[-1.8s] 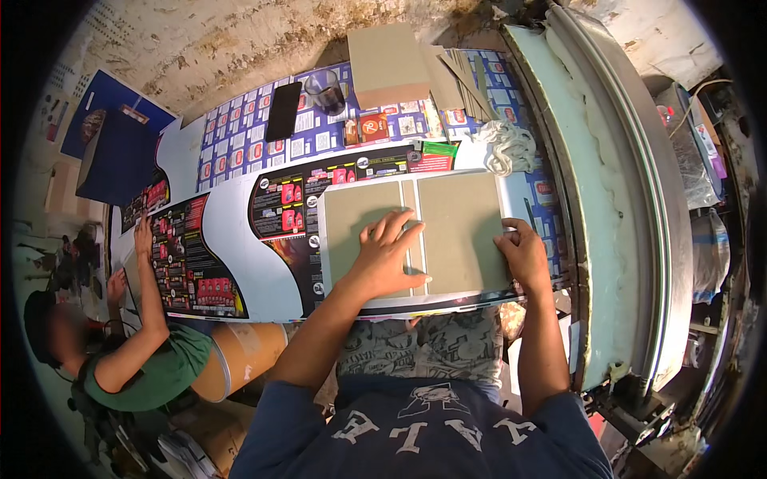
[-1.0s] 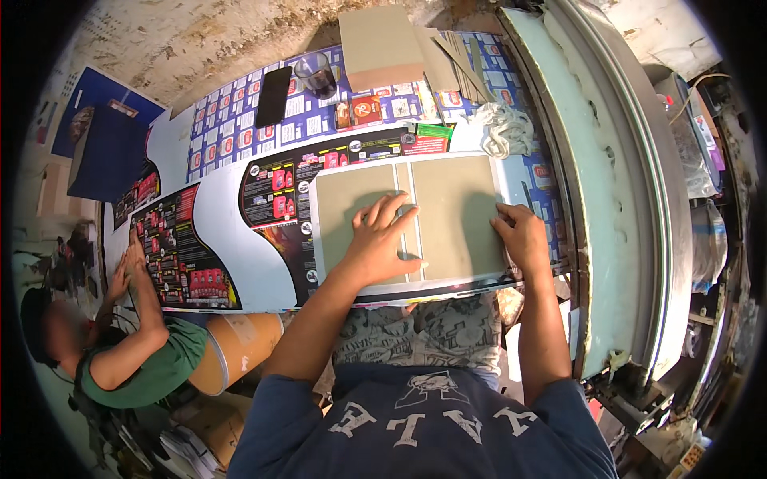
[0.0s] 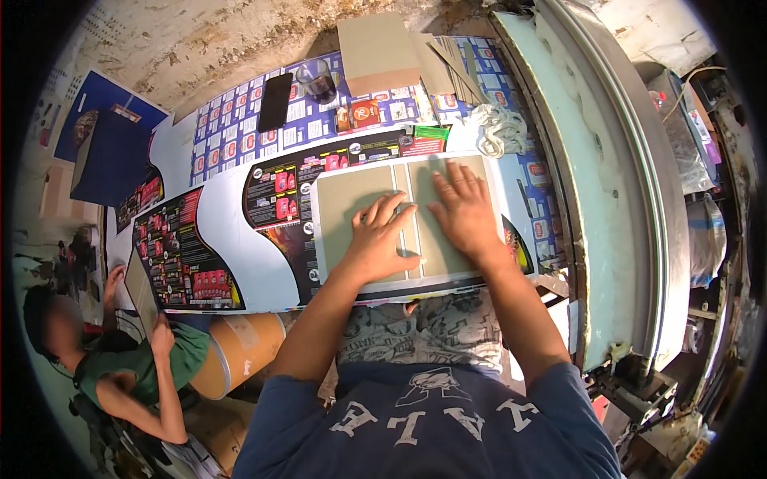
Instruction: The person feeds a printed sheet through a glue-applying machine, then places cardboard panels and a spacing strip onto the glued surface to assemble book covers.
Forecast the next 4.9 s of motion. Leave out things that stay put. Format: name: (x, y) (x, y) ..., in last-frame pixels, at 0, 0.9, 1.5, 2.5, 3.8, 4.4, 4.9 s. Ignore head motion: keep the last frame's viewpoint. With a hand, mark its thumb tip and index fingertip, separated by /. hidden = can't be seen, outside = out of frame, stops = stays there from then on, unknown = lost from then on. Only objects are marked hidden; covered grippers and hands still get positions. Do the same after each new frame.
blue book cover with cardboard lining: (407, 223) (407, 224) (387, 221) (278, 257) (249, 260) stops
grey cardboard panel: (453, 217) (454, 218) (424, 215) (294, 257) (274, 255) (274, 255) hidden
blue cover sheet with white back: hidden hidden hidden (507, 346) (669, 208) (666, 201) (663, 193)
left hand: (414, 263)/(413, 209) (416, 264)/(412, 210) (366, 237)/(357, 203) (286, 233)/(282, 199) (358, 255)/(353, 226) (620, 224)/(611, 216) (630, 221)/(622, 223)
right hand: (434, 203)/(440, 173) (426, 208)/(428, 179) (478, 322)/(483, 322) (495, 355)/(515, 348) (665, 183)/(669, 177) unknown

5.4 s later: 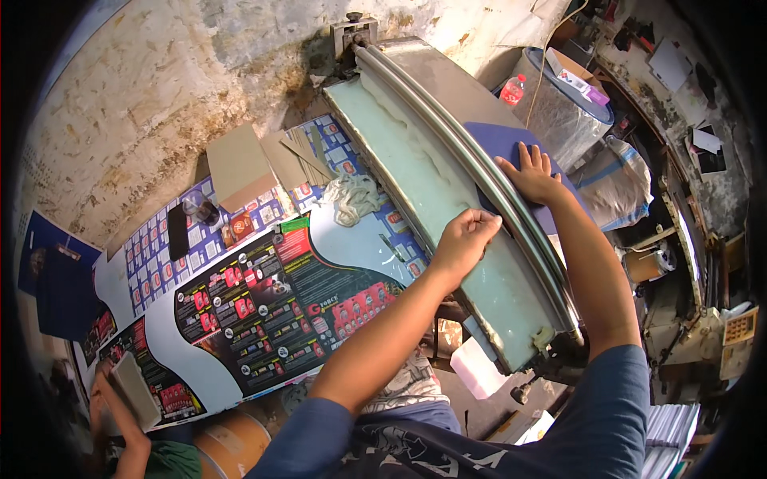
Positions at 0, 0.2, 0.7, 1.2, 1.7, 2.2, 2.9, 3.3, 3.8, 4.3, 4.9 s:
blue cover sheet with white back: (518, 176) (518, 179) (483, 173) (291, 284) (308, 316) (304, 301) stops
grey cardboard panel: hidden hidden hidden hidden hidden (236, 159) (255, 230) (280, 305) (268, 317) stops
left hand: (498, 225)/(491, 222) (488, 232)/(488, 217) (470, 219)/(473, 213) (217, 354)/(209, 342) (236, 312)/(234, 311) (251, 224)/(230, 206) (269, 279)/(271, 277) (274, 353)/(253, 329) (265, 361)/(248, 323) stops

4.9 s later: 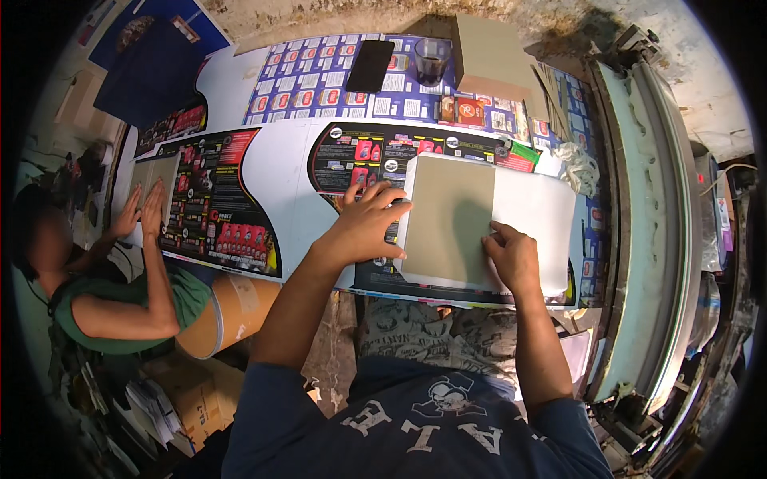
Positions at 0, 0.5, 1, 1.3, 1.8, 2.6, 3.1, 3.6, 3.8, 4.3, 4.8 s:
narrow cardboard spine strip: hidden hidden hidden hidden hidden hidden (559, 106) (561, 102) (580, 75) (549, 119) (506, 206)
left hand: (398, 258)/(408, 208) (399, 258)/(408, 210) (396, 257)/(405, 208) (398, 257)/(406, 209) (398, 258)/(406, 211) (469, 237)/(472, 199) (465, 238)/(461, 221) (466, 241)/(458, 227) (467, 232)/(460, 209) (493, 203)/(487, 188) (492, 259)/(487, 244)
right hand: (487, 240)/(494, 224) (487, 240)/(493, 224) (484, 239)/(491, 225) (485, 240)/(491, 225) (484, 240)/(489, 225) (550, 291)/(569, 277) (565, 151)/(572, 150) (561, 108)/(564, 101) (571, 98)/(570, 97) (534, 146)/(532, 147) (510, 185)/(518, 149)

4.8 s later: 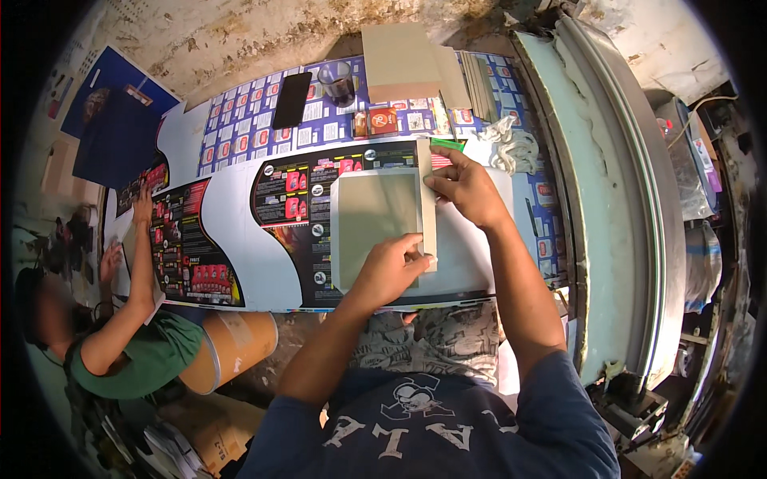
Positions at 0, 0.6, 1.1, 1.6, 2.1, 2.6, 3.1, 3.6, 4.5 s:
narrow cardboard spine strip: (427, 205) (426, 227) (424, 229) (425, 228) (425, 230) (425, 230) (424, 230) (438, 230) (444, 213)
left hand: (428, 259)/(424, 245) (427, 282)/(416, 227) (427, 281)/(416, 230) (429, 282)/(417, 232) (424, 273)/(415, 231) (417, 275)/(416, 217) (417, 277)/(414, 216) (436, 229)/(435, 197) (389, 94)/(389, 81)
right hand: (429, 182)/(436, 144) (429, 208)/(431, 171) (431, 201)/(432, 170) (428, 199)/(430, 176) (430, 199)/(431, 177) (436, 275)/(425, 217) (435, 276)/(427, 216) (518, 272)/(535, 255) (524, 300)/(524, 295)

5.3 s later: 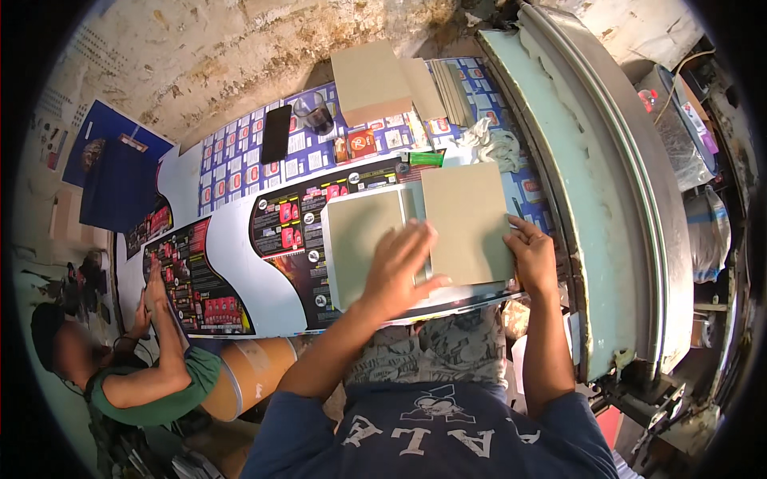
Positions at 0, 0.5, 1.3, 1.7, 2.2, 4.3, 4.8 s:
blue cover sheet with white back: (417, 243) (417, 243) (417, 243) (417, 243) (404, 247) (396, 248) (262, 262)
grey cardboard panel: (366, 248) (366, 248) (366, 248) (366, 248) (358, 253) (351, 254) (237, 262)
narrow cardboard spine strip: (410, 216) (414, 243) (415, 243) (415, 244) (403, 249) (394, 249) (258, 262)
grey cardboard panel: (467, 224) (461, 237) (458, 237) (459, 238) (447, 242) (440, 243) (285, 262)
left hand: (443, 282)/(435, 241) (422, 285)/(419, 231) (423, 284)/(418, 233) (423, 283)/(418, 232) (413, 287)/(407, 235) (383, 253)/(372, 222) (235, 266)/(230, 246)
right hand: (504, 236)/(504, 219) (498, 249)/(501, 231) (499, 246)/(502, 229) (499, 244)/(502, 230) (431, 231)/(431, 202) (436, 254)/(442, 247) (510, 367)/(531, 356)

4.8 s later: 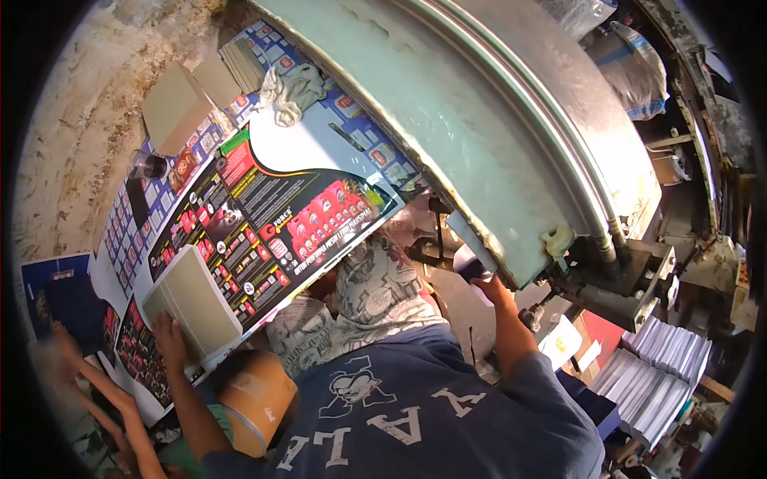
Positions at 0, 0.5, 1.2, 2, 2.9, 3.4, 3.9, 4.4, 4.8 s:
blue cover sheet with white back: (192, 305) (192, 308) (80, 416) stops
grey cardboard panel: (175, 317) (172, 320) (160, 330) hidden hidden hidden hidden hidden hidden
narrow cardboard spine strip: (188, 308) (185, 310) (174, 317) hidden hidden hidden hidden hidden hidden
blue cover sheet with white back: (471, 268) (470, 276) (673, 78) (509, 24) (508, 26) (503, 29) (489, 29) (223, 202) (271, 279)
left hand: (172, 323)/(161, 308) (207, 288)/(193, 265) (293, 267)/(280, 244) (301, 230)/(285, 203) (474, 75)/(467, 86) (471, 95)/(453, 78) (447, 79)/(450, 71) (155, 310)/(143, 304) (193, 290)/(194, 286)
right hand: (467, 284)/(486, 263) (479, 282)/(484, 276) (702, 82)/(700, 70) (508, 21)/(534, 6) unknown

